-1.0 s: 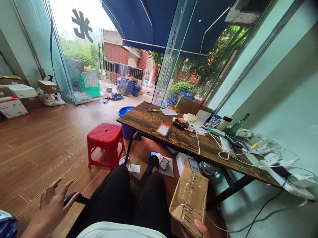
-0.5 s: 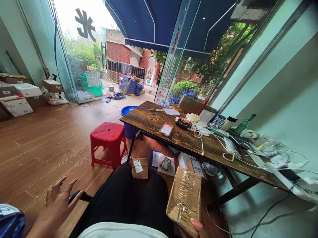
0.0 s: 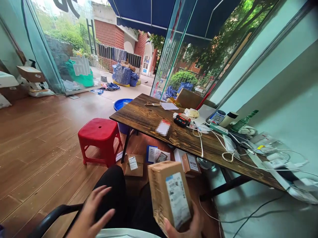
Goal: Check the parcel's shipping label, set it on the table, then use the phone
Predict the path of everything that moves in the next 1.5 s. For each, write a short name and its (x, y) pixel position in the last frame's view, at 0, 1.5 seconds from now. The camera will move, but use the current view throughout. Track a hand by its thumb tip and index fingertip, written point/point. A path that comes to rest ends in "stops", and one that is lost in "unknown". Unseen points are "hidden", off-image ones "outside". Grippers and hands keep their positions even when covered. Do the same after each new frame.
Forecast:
left hand: (109, 207)/(109, 189) (133, 179)/(127, 162)

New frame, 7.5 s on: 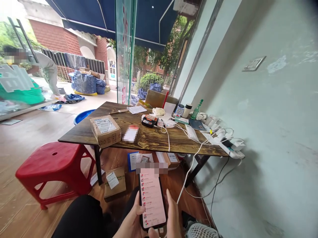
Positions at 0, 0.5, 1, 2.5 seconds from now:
black smartphone: (152, 197) (141, 185) (144, 188) (137, 182)
white phone charging cable: (186, 178) (181, 182) (186, 181) (174, 187)
left hand: (144, 204)/(144, 185) (139, 190)/(135, 176) (136, 195)/(136, 179) (125, 192)/(130, 175)

